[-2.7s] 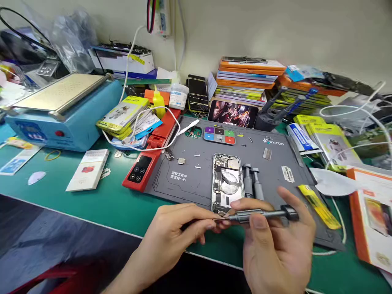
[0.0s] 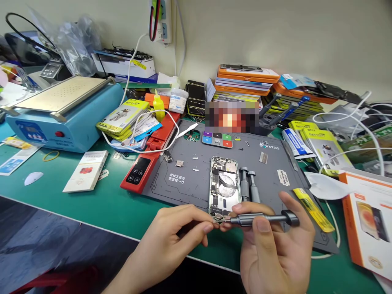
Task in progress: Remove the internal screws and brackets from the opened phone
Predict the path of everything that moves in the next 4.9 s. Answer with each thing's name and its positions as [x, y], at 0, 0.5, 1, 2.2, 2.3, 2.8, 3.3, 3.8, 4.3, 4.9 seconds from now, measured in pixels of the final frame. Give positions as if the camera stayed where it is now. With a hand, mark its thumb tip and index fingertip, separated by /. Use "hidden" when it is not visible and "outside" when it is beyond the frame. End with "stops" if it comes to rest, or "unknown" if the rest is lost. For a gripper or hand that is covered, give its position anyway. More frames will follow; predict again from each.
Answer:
grey precision screwdriver: [260, 219] [258, 221] [255, 220] [255, 222] [255, 221] [255, 221] [252, 221] [253, 224] [250, 222] [248, 218]
left hand: [210, 222]/[218, 232] [212, 225]/[217, 230] [210, 223]/[218, 226] [211, 225]/[217, 229] [211, 225]/[217, 229] [211, 226]/[219, 228] [209, 222]/[217, 227] [210, 221]/[213, 228] [205, 213]/[208, 217] [204, 214]/[210, 215]
right hand: [262, 213]/[279, 193] [259, 214]/[276, 194] [254, 214]/[272, 193] [255, 215]/[271, 193] [255, 215]/[274, 195] [254, 215]/[273, 195] [245, 217]/[269, 197] [244, 221]/[270, 205] [240, 221]/[268, 204] [240, 220]/[267, 200]

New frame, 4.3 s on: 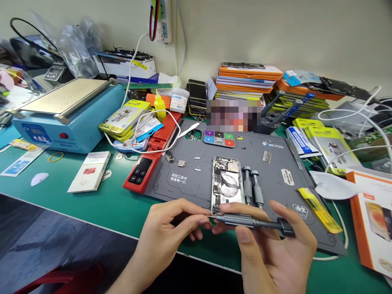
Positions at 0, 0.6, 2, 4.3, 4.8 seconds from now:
grey precision screwdriver: [253, 222] [251, 218] [253, 216] [332, 239] [253, 205]
left hand: [207, 212]/[210, 217] [207, 213]/[212, 215] [209, 220]/[221, 215] [197, 202]/[201, 210] [213, 221]/[221, 215]
right hand: [243, 221]/[272, 204] [243, 220]/[270, 199] [249, 215]/[272, 190] [276, 215]/[383, 208] [238, 206]/[264, 182]

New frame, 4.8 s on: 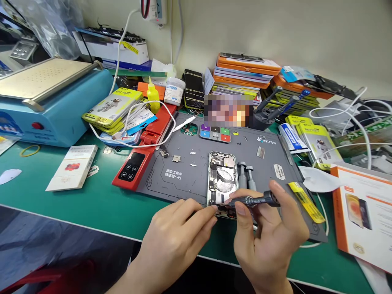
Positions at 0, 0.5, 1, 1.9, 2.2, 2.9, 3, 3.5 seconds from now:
grey precision screwdriver: [251, 201] [248, 198] [244, 199] [243, 206] [245, 206] [242, 205] [243, 209] [247, 204]
left hand: [209, 216]/[217, 210] [211, 214]/[215, 210] [210, 214]/[215, 210] [212, 216]/[216, 212] [212, 215]/[217, 215] [213, 216]/[216, 217] [213, 216]/[216, 216] [188, 191]/[190, 186]
right hand: [234, 201]/[264, 178] [230, 199]/[260, 175] [231, 203]/[262, 187] [245, 206]/[269, 200] [243, 206]/[266, 196] [241, 208]/[264, 200] [239, 208]/[263, 199] [234, 204]/[278, 195]

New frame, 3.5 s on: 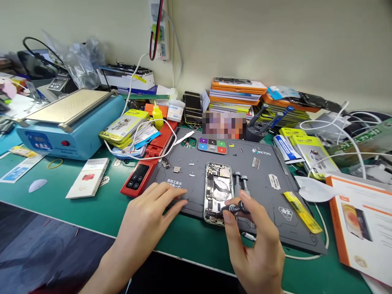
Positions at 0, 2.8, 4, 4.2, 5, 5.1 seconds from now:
grey precision screwdriver: [233, 209] hidden [265, 216] [249, 206] [226, 201] [226, 201]
left hand: [185, 199]/[187, 195] [198, 212]/[204, 217] [203, 217]/[204, 228] [209, 222]/[214, 220] stops

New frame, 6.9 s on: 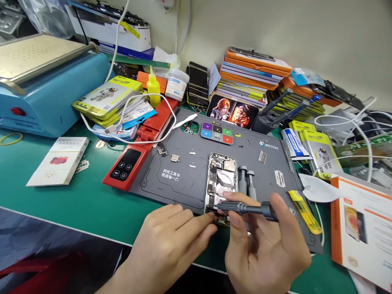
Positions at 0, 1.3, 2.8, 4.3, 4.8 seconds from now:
grey precision screwdriver: [245, 208] [257, 227] [283, 246] hidden [269, 246]
left hand: [213, 222]/[215, 221] [205, 214]/[209, 218] [205, 215]/[212, 214] [205, 217]/[215, 220] [209, 219]/[215, 219]
right hand: [229, 209]/[268, 188] [241, 218]/[296, 205] [266, 230]/outside unknown

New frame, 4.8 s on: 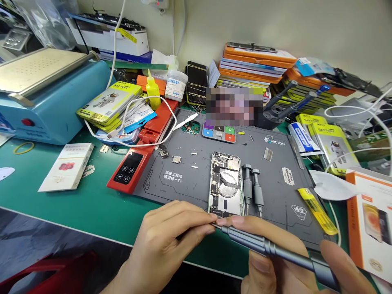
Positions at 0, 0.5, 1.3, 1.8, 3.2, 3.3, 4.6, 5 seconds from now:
grey precision screwdriver: [276, 250] [293, 236] [240, 202] [241, 202] [266, 218] [250, 211] [230, 209] [236, 210]
left hand: [212, 221]/[218, 221] [198, 212]/[208, 221] [203, 217]/[213, 214] [204, 217]/[213, 212] [209, 216]/[212, 213] [210, 218]/[213, 213] [210, 219]/[214, 220] [195, 200]/[199, 197]
right hand: [244, 236]/[308, 231] [253, 227]/[347, 229] [229, 202]/[257, 180] [229, 203]/[255, 179] [242, 213]/[274, 198] [236, 209]/[242, 195] [234, 214]/[247, 202] [237, 215]/[246, 200]

